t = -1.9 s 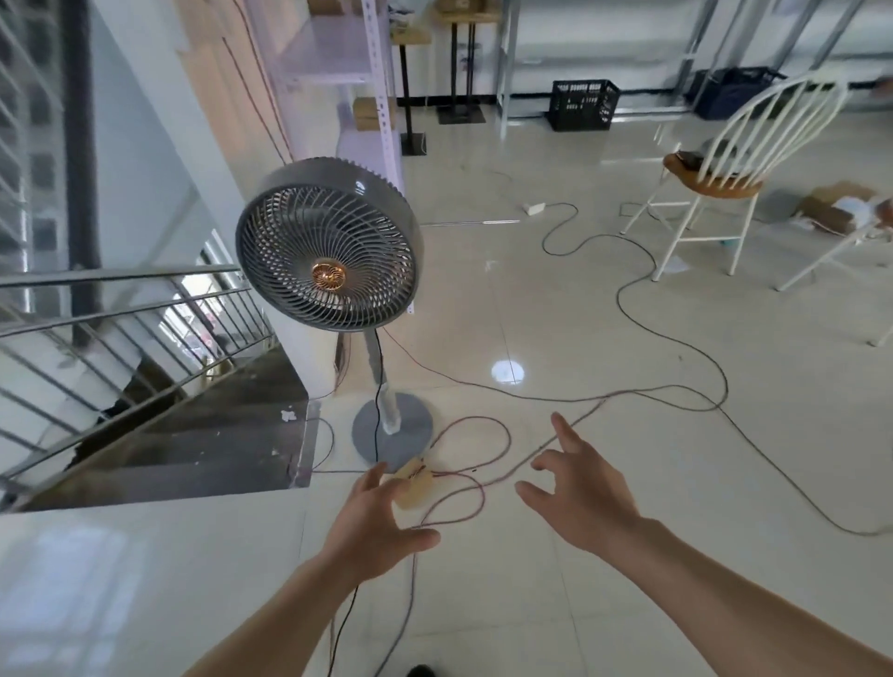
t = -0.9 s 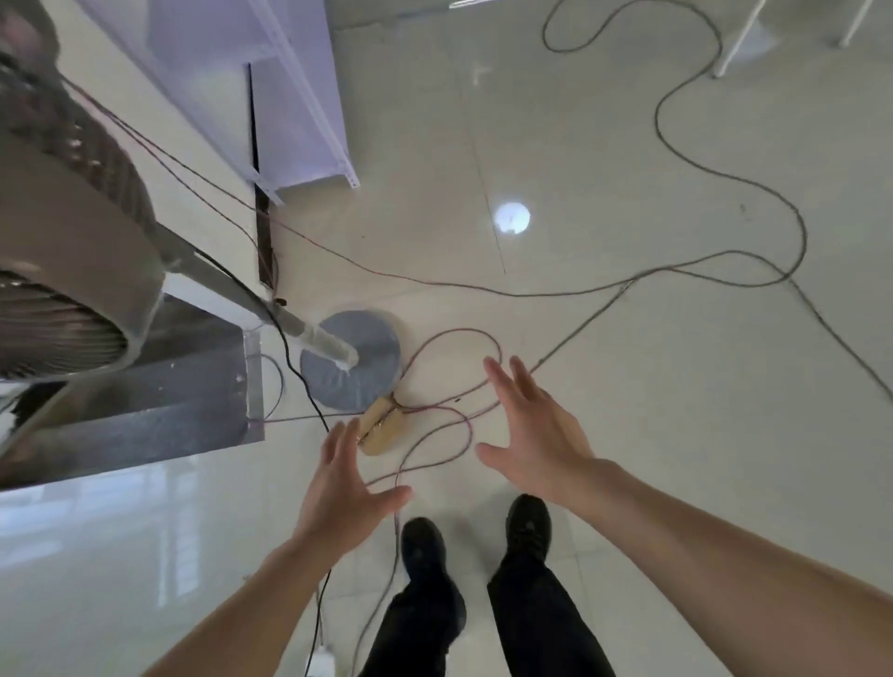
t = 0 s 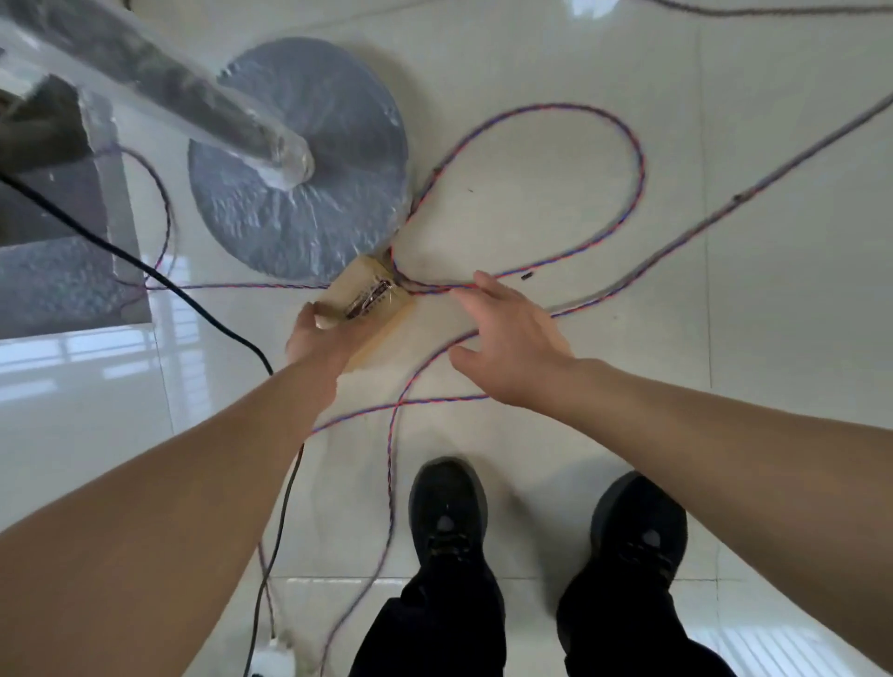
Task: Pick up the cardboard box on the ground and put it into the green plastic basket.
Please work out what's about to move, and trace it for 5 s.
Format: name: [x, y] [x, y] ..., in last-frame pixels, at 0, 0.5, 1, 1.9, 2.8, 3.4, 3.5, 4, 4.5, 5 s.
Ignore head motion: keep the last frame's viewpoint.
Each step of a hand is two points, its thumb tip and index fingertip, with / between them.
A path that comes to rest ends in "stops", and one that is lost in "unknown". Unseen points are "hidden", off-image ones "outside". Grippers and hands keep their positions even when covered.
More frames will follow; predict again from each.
small brown cardboard box with black-scribbled white label: [361, 307] [483, 348] [517, 382] [782, 459] hidden hidden hidden hidden hidden hidden
left hand: [378, 305]/[312, 298] [448, 351]/[419, 315] [456, 324]/[469, 351] [636, 374]/[656, 407] unknown
right hand: [459, 349]/[460, 303] [507, 341]/[532, 302] [568, 348]/[566, 364] outside/[814, 407] unknown

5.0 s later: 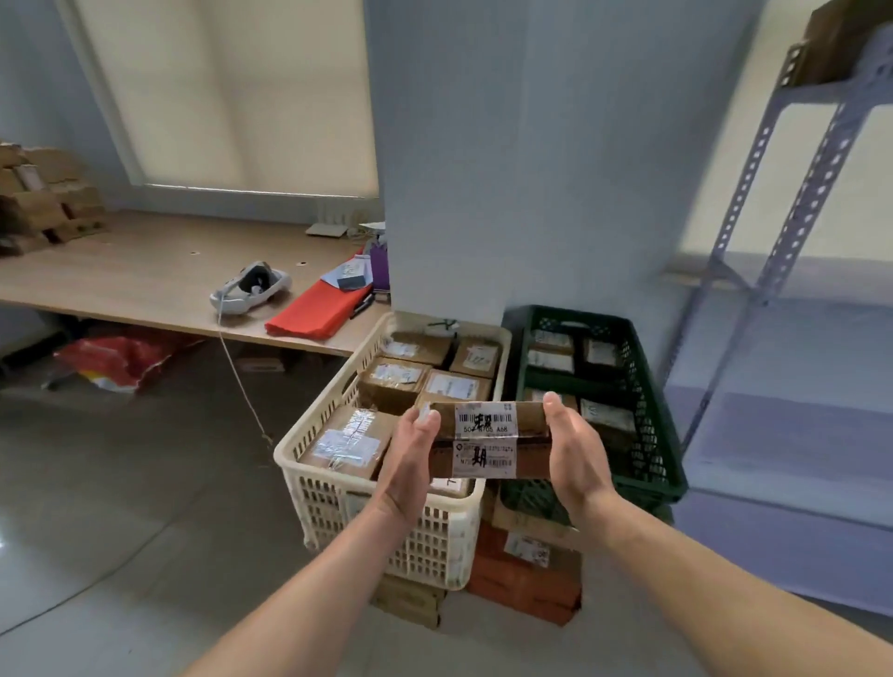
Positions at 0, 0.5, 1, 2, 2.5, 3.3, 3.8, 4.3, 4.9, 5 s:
small brown cardboard box with black-scribbled white label: [490, 440] [617, 396] [611, 395] [610, 431] [603, 442] stops
left hand: [443, 403]/[434, 403] [583, 369]/[592, 379] [595, 391]/[594, 380] [594, 444]/[588, 413] [589, 454]/[589, 428] [580, 456]/[565, 416] [580, 432]/[563, 400] [471, 415]/[456, 376] [459, 430]/[437, 397] [454, 430]/[434, 394]
right hand: [552, 386]/[520, 410] [633, 388]/[647, 377] [631, 429]/[632, 378] [630, 447]/[620, 413] [626, 459]/[615, 429] [611, 449]/[589, 414] [565, 385]/[562, 359] [481, 370]/[476, 345] [448, 420]/[442, 393] [445, 420]/[440, 389]

